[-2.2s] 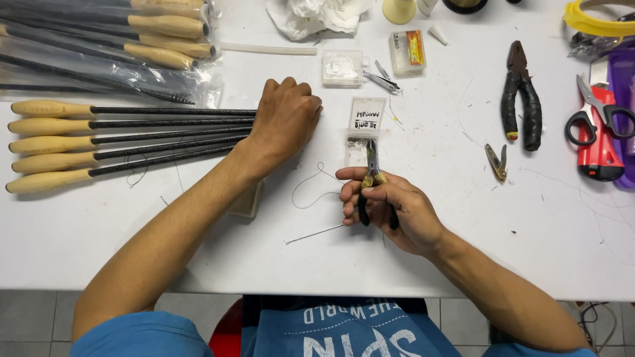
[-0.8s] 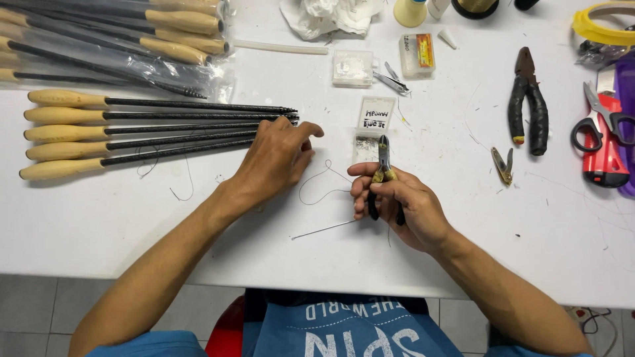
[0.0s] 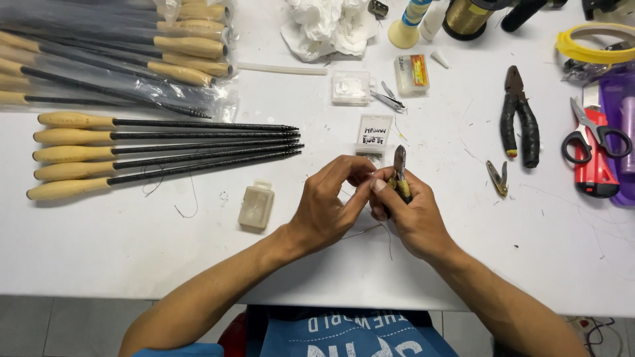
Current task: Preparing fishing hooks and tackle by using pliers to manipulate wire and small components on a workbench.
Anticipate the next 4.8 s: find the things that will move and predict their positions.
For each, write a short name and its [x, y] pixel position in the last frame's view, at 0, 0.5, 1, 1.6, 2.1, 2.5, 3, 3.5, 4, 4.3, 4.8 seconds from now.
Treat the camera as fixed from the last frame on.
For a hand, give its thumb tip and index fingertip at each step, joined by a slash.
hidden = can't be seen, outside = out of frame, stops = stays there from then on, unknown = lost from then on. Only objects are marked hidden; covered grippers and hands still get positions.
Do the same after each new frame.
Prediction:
small cutting pliers with black and yellow handles: [400, 179] [404, 181] [401, 199] [386, 215] stops
left hand: [373, 178]/[376, 167] [375, 192]/[379, 171] [365, 193]/[358, 181] [366, 203]/[345, 188] [373, 205]/[349, 182] [370, 201]/[349, 182] [369, 201]/[350, 181] [370, 195]/[355, 178] [371, 197]/[355, 179] [372, 198]/[355, 179] [375, 194]/[376, 174]
right hand: [374, 182]/[368, 182] [380, 192]/[374, 194] [380, 199]/[365, 196] [366, 215]/[349, 212] [372, 217]/[356, 216] [370, 215]/[362, 225] [371, 216]/[367, 226] [374, 210]/[359, 221] [372, 212]/[359, 222] [373, 210]/[366, 227] [363, 212]/[366, 233]

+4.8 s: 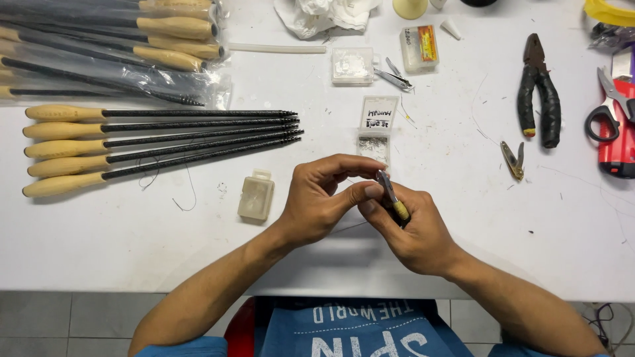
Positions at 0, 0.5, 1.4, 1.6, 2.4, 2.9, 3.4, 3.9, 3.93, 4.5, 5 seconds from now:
small cutting pliers with black and yellow handles: [395, 202] [385, 200] [394, 180] [394, 181] [379, 189] [387, 184] [393, 177] [425, 151] [425, 150] [353, 106] [310, 90]
left hand: [378, 184]/[380, 162] [376, 179]/[377, 170] [393, 152]/[382, 152] [391, 153]/[379, 151] [366, 128]/[367, 135] [307, 103]/[314, 101] [307, 107]/[313, 103] [319, 125]/[324, 116] [318, 123]/[322, 113] [231, 117]/[237, 115] [216, 119]/[219, 113]
right hand: [366, 202]/[371, 223] [348, 213]/[372, 227] [365, 181]/[381, 196] [364, 182]/[381, 197] [377, 194]/[341, 180] [383, 191]/[348, 180] [383, 184]/[362, 168] [410, 159]/[392, 145] [410, 159]/[392, 144] [342, 114]/[373, 103] [328, 72]/[342, 81]

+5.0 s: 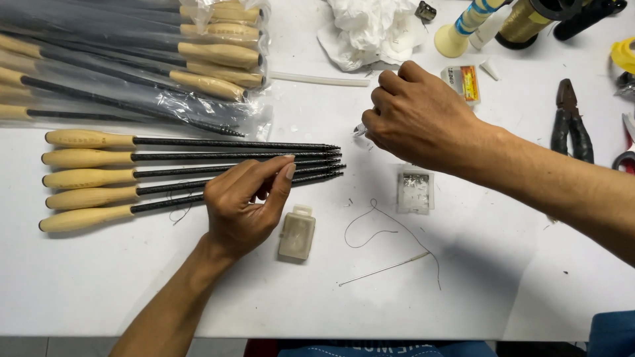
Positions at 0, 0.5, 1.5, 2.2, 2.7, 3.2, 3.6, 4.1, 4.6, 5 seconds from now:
small cutting pliers with black and yellow handles: [365, 129] [359, 133] hidden hidden hidden hidden [427, 178] [481, 189] [522, 204] [516, 204]
right hand: [386, 112]/[400, 123] [379, 111]/[388, 128] [370, 111]/[394, 125] [373, 108]/[391, 127] [374, 105]/[384, 134] [373, 110]/[392, 140] [428, 188]/[472, 183] [476, 197]/[509, 193] [523, 214]/[554, 210] [517, 211]/[560, 216]

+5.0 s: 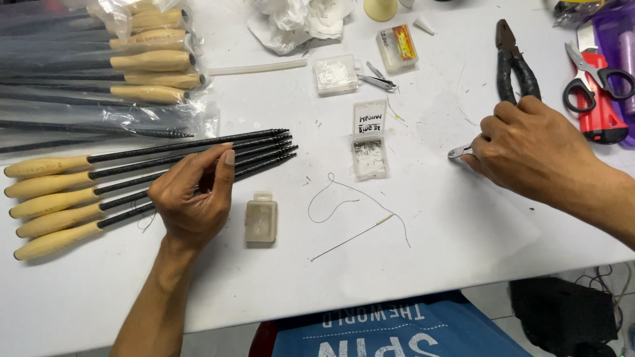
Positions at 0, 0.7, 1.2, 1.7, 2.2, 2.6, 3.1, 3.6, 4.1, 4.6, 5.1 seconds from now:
small cutting pliers with black and yellow handles: [465, 152] [462, 147] [459, 151] [457, 153] [412, 147] [405, 143] [436, 149] [442, 150] [424, 165] [407, 159] [408, 165]
left hand: [228, 154]/[229, 148] [227, 153]/[228, 148] [228, 154]/[229, 148] [228, 155]/[228, 149] [233, 157]/[235, 153] [269, 170]/[270, 163] [304, 175]/[309, 147] [294, 168]/[317, 150] [367, 168]/[365, 147] [378, 183]/[369, 159] [379, 192]/[372, 161]
right hand: [466, 158]/[507, 155] [492, 135]/[506, 153] [488, 134]/[498, 153] [484, 143]/[486, 151] [417, 142]/[448, 150] [393, 151]/[431, 145] [422, 161]/[449, 158] [429, 157]/[452, 161] [399, 179]/[400, 166] [383, 178]/[384, 164] [392, 181]/[388, 174]

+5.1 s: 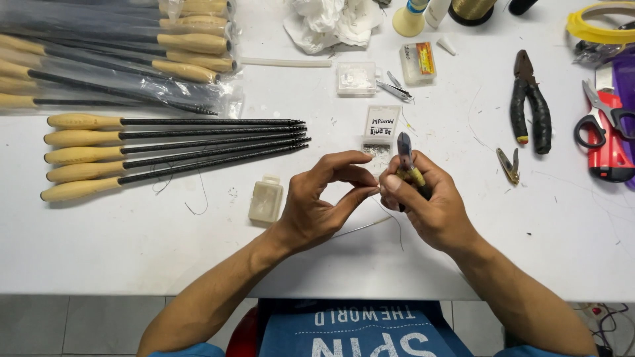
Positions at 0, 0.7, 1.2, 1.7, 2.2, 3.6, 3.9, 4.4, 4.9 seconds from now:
small cutting pliers with black and yellow handles: [408, 169] [382, 203] [389, 201] [388, 203] [389, 204] [388, 203] [388, 203] [390, 206] [385, 197]
left hand: [376, 186]/[373, 155] [364, 188]/[345, 159] [372, 189]/[349, 156] [370, 186]/[350, 157] [371, 188]/[350, 157] [370, 188]/[357, 157] [372, 190]/[361, 159] [371, 191]/[360, 160] [377, 176]/[372, 164]
right hand: [391, 181]/[388, 175] [368, 203]/[349, 204] [380, 201]/[359, 201] [376, 201]/[356, 201] [375, 201]/[363, 209] [372, 195]/[368, 210] [374, 198]/[366, 211] [373, 199]/[369, 218] [356, 202]/[367, 224]

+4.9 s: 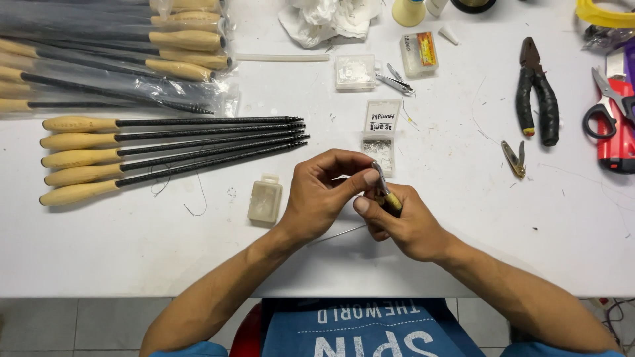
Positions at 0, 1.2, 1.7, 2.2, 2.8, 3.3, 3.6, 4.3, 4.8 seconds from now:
small cutting pliers with black and yellow handles: [386, 194] [396, 177] [392, 182] [392, 181] [392, 180] [391, 181] [391, 181] [405, 176] [410, 170]
left hand: [377, 174]/[372, 161] [394, 146]/[383, 150] [384, 141]/[383, 145] [326, 109]/[325, 112] [319, 111]/[320, 117] [305, 166]/[322, 145] [311, 168]/[329, 152] [379, 170]/[387, 142] [376, 172]/[379, 148]
right hand: [356, 200]/[368, 222] [372, 175]/[384, 189] [382, 179]/[352, 194] [388, 187]/[350, 182] [388, 187]/[350, 180] [386, 189]/[351, 185] [385, 188]/[352, 187] [376, 182]/[367, 182] [377, 176]/[370, 174]

